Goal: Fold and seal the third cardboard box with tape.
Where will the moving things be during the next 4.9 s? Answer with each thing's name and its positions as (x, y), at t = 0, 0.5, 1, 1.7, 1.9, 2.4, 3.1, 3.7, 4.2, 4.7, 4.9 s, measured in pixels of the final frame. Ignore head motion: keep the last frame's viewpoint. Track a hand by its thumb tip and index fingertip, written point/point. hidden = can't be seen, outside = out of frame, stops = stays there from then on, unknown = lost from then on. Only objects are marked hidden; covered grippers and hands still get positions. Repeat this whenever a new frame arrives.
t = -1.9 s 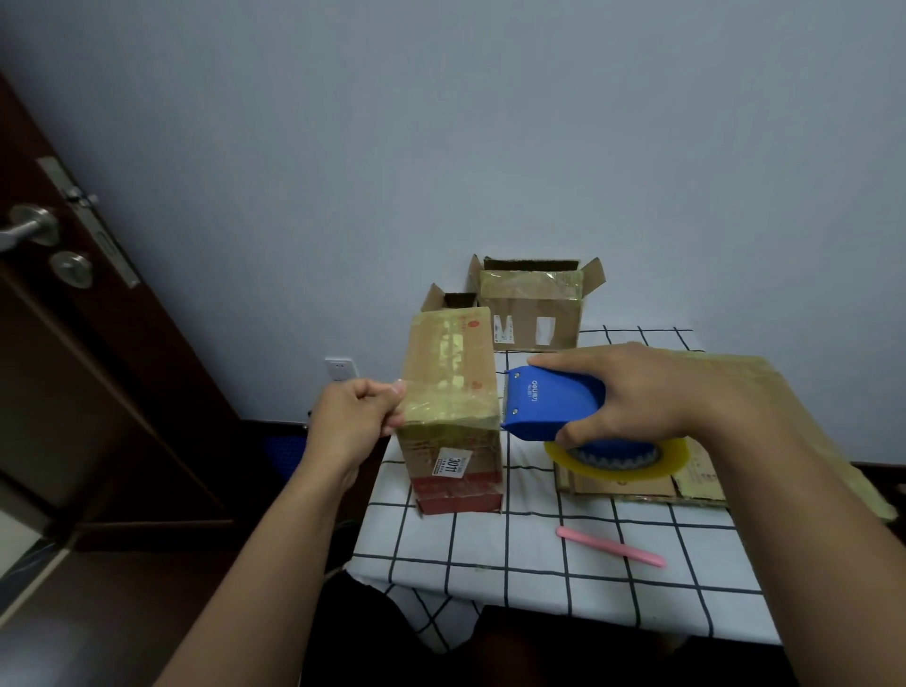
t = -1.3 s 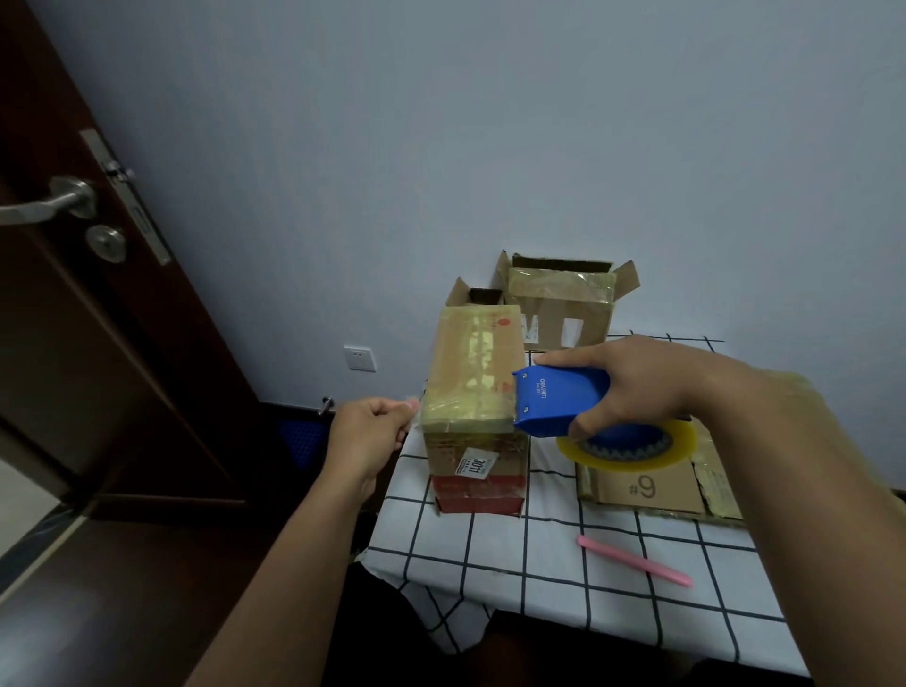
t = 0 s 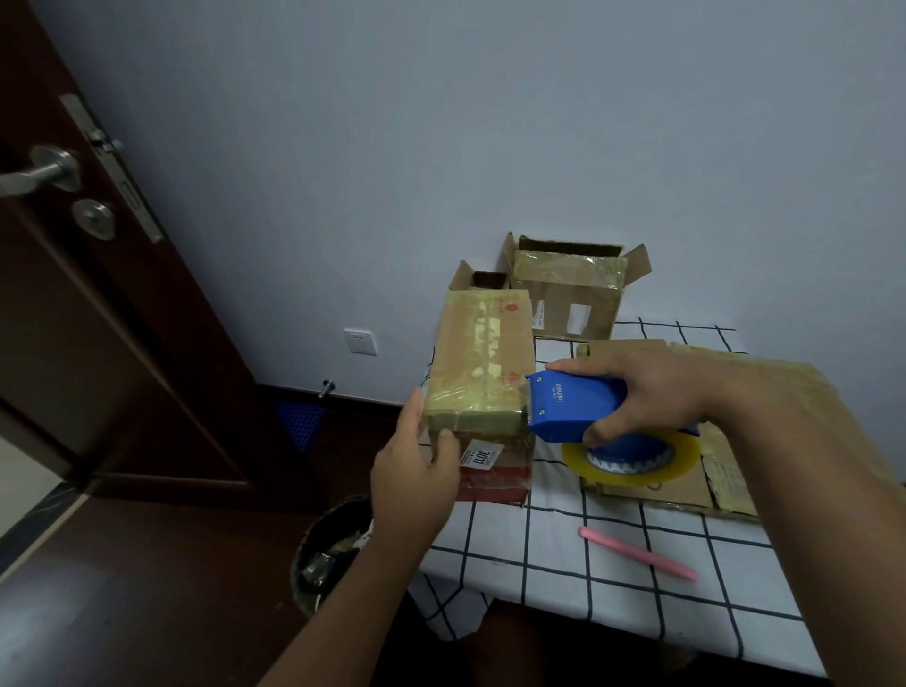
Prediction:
red and brown cardboard box: (481, 394) (478, 377) (478, 373) (487, 368) (486, 367) (487, 365) (481, 392) stops
blue tape dispenser with yellow tape: (606, 419) (605, 417) (655, 433) (643, 433) (644, 412) (699, 451) stops
left hand: (442, 428)/(420, 379) (498, 440)/(502, 401) (494, 433)/(500, 397) (548, 448)/(521, 395) (559, 437)/(509, 406) (532, 425)/(508, 402) (452, 417)/(428, 381) (456, 437)/(456, 394) (408, 422)/(430, 395) (420, 427)/(432, 397) (426, 424)/(433, 400)
right hand: (579, 436)/(545, 360) (580, 436)/(549, 357) (630, 450)/(591, 377) (605, 411)/(610, 368) (640, 404)/(640, 353) (658, 472)/(678, 436) (553, 439)/(521, 405) (559, 424)/(524, 398) (537, 430)/(512, 390) stops

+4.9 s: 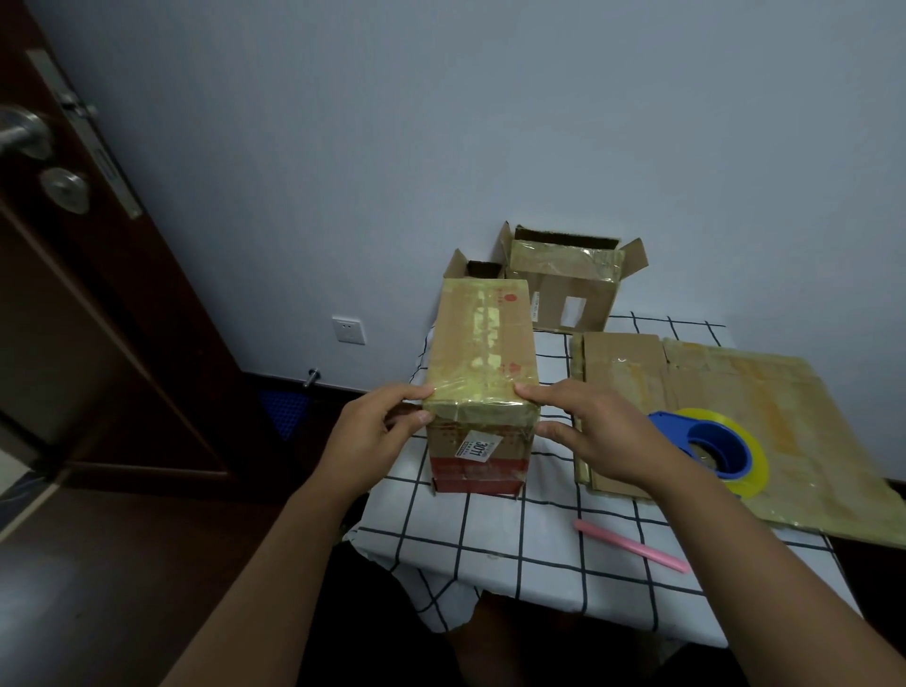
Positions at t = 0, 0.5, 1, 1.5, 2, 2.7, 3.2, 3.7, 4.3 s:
left hand: (424, 415)/(432, 391) (429, 415)/(434, 392) (431, 413)/(436, 394) (431, 411)/(434, 400) (434, 410)/(452, 369) (447, 404)/(456, 381) (472, 403)/(454, 391) (480, 410)/(453, 391) (436, 406)/(456, 382)
right hand: (534, 423)/(515, 383) (527, 422)/(515, 386) (524, 419)/(517, 389) (531, 416)/(513, 387) (530, 414)/(511, 372) (520, 409)/(502, 388) (495, 401)/(514, 367) (494, 409)/(508, 363) (521, 407)/(522, 384)

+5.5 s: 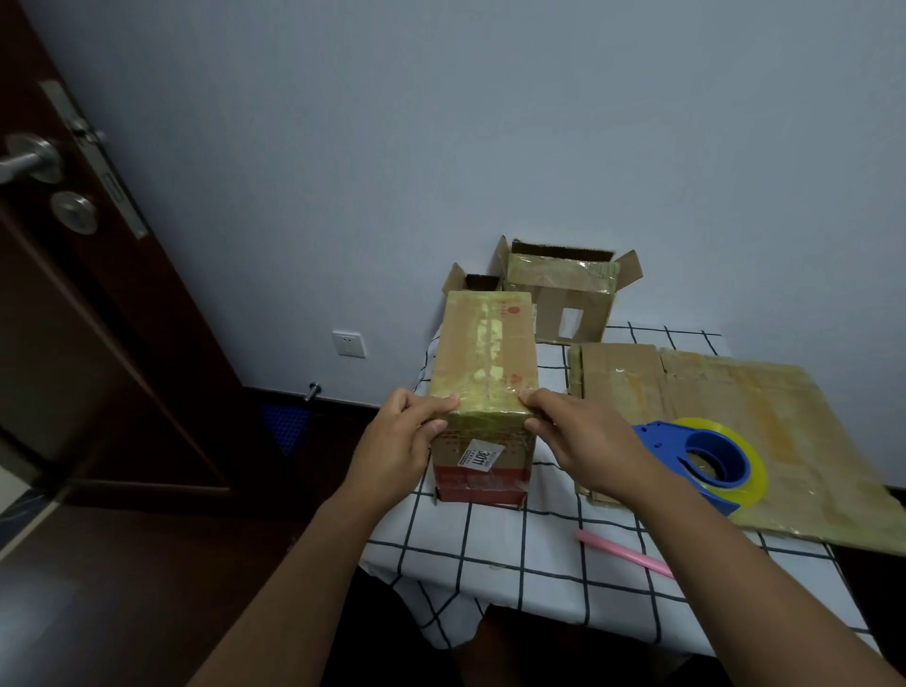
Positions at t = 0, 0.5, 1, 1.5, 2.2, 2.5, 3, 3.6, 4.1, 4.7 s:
red and brown cardboard box: (484, 397) (481, 395) (499, 344) (496, 328) (472, 345) (492, 345) (541, 344) (757, 302) (790, 271) (728, 276)
left hand: (439, 420)/(456, 395) (451, 375)/(448, 371) (450, 397)/(447, 344) (422, 361)/(444, 359) (394, 383)/(403, 376) (387, 373)/(378, 349) (445, 362)/(439, 350) (667, 352)/(642, 300) (725, 317)/(693, 279) (685, 321)/(658, 285)
right hand: (526, 417)/(519, 395) (524, 373)/(528, 380) (568, 345)/(545, 325) (548, 363)/(533, 346) (526, 383)/(548, 360) (530, 393)/(574, 365) (585, 391)/(626, 362) (799, 350)/(854, 334) (825, 301)/(875, 294) (773, 298)/(793, 295)

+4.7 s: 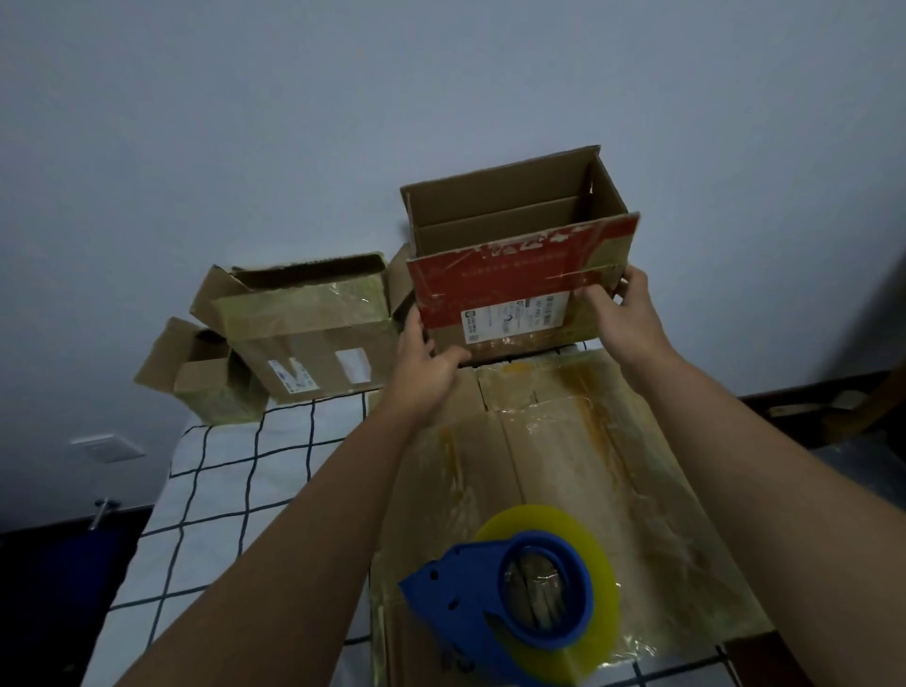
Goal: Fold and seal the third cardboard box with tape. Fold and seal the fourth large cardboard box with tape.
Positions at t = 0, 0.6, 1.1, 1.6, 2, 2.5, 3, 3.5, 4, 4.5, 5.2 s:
red and brown cardboard box: (518, 262) (487, 284) (483, 299) stops
blue tape dispenser with yellow tape: (512, 595) (512, 595) (512, 595) (497, 603) (507, 629) outside outside stops
large brown cardboard box marked 6#: (552, 482) (552, 482) (552, 482) (552, 482) (552, 482) (552, 482) (552, 482) (552, 482) (586, 464) (199, 515) outside
left hand: (474, 349)/(434, 296) (455, 354)/(396, 316) (421, 422)/(391, 378) (346, 633)/(336, 566) outside/(327, 657) outside/(437, 678) outside/(433, 627) (446, 684)/(457, 609) (413, 642)/(359, 532) outside unknown
right hand: (583, 279)/(609, 262) (538, 316)/(577, 281) (520, 391)/(529, 355) (463, 667)/(474, 530) (498, 685)/(470, 563) outside outside/(634, 625) outside/(500, 577) (556, 587)/(502, 513) outside/(22, 669) outside/(331, 355)

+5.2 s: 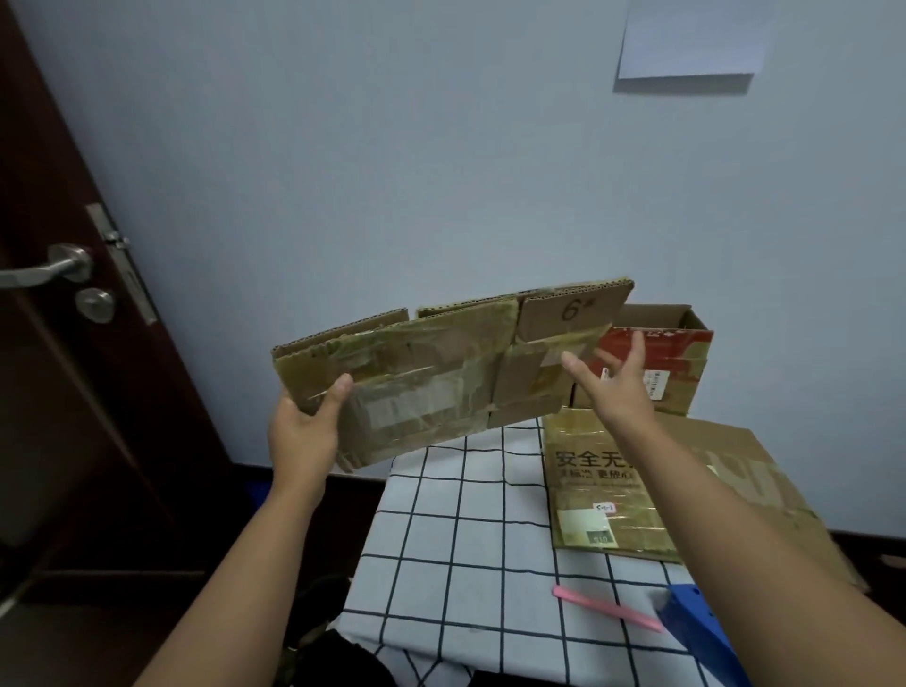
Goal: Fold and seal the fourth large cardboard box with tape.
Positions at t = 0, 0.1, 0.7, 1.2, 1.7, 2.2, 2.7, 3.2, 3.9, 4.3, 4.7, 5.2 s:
large brown cardboard box marked 6#: (453, 375) (452, 379) (418, 394) (437, 413) (464, 448) (467, 444) (465, 440) (463, 441) (467, 450) (458, 458) (459, 455) (482, 434)
left hand: (347, 373)/(333, 370) (348, 373)/(334, 368) (298, 369)/(284, 360) (351, 371)/(341, 365) (394, 417)/(359, 401) (395, 433)/(371, 421) (382, 422)/(382, 437) (403, 404)/(379, 329) (442, 437)/(419, 390) (441, 456)/(409, 395) (441, 456)/(409, 397) (467, 439)/(416, 380)
right hand: (561, 352)/(638, 326) (525, 366)/(591, 322) (504, 342)/(573, 318) (542, 314)/(557, 311) (559, 378)/(535, 377) (559, 415)/(534, 417) (542, 412)/(530, 401) (533, 413)/(540, 385) (531, 408)/(539, 361) (511, 402)/(520, 373) (541, 399)/(549, 367) (710, 563)/(716, 542)

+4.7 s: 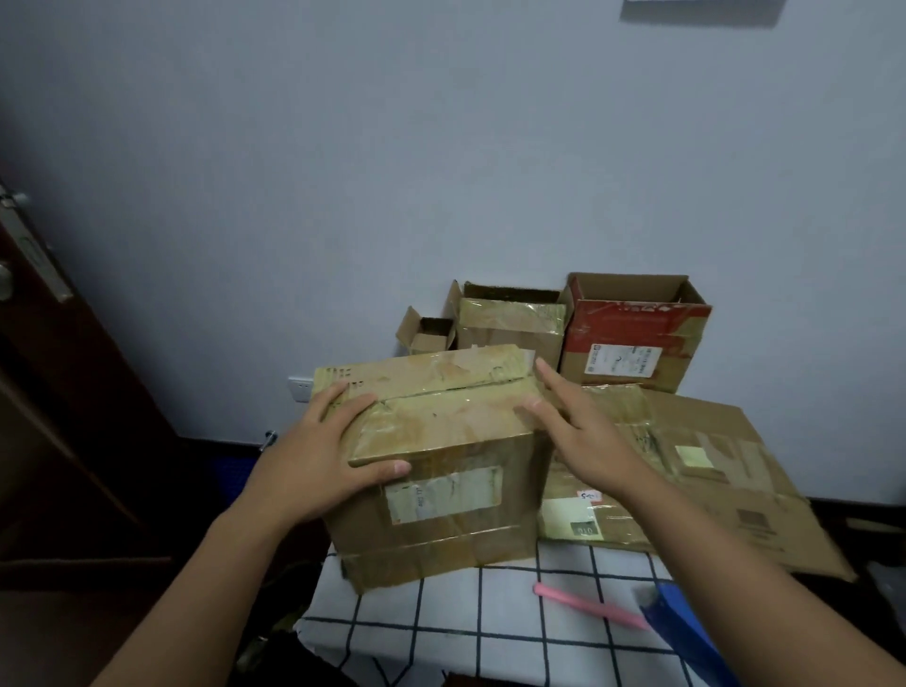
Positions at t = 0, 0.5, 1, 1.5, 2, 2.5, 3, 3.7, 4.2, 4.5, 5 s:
blue tape dispenser with yellow tape: (687, 630) (687, 630) (714, 606) (692, 488) (508, 357) (502, 372) (484, 359) (505, 351) (502, 351) (489, 343) (481, 348)
large brown cardboard box marked 6#: (432, 456) (457, 437) (522, 450) (483, 452) (484, 479) stops
left hand: (408, 466)/(374, 389) (438, 450)/(380, 371) (504, 486)/(442, 383) (467, 470)/(412, 378) (451, 484)/(419, 393) (428, 431)/(419, 387) (410, 403)/(415, 355) (405, 375)/(418, 382) (412, 376)/(417, 383) (393, 373)/(400, 381) (337, 379)/(336, 389)
right hand: (526, 394)/(536, 354) (707, 571)/(712, 543) (725, 664)/(722, 590) (753, 586)/(744, 486) (524, 399)/(500, 323) (492, 414)/(465, 349) (483, 376)/(458, 313) (465, 338)/(472, 309) (479, 364)/(457, 299) (466, 356)/(441, 284) (452, 356)/(428, 293)

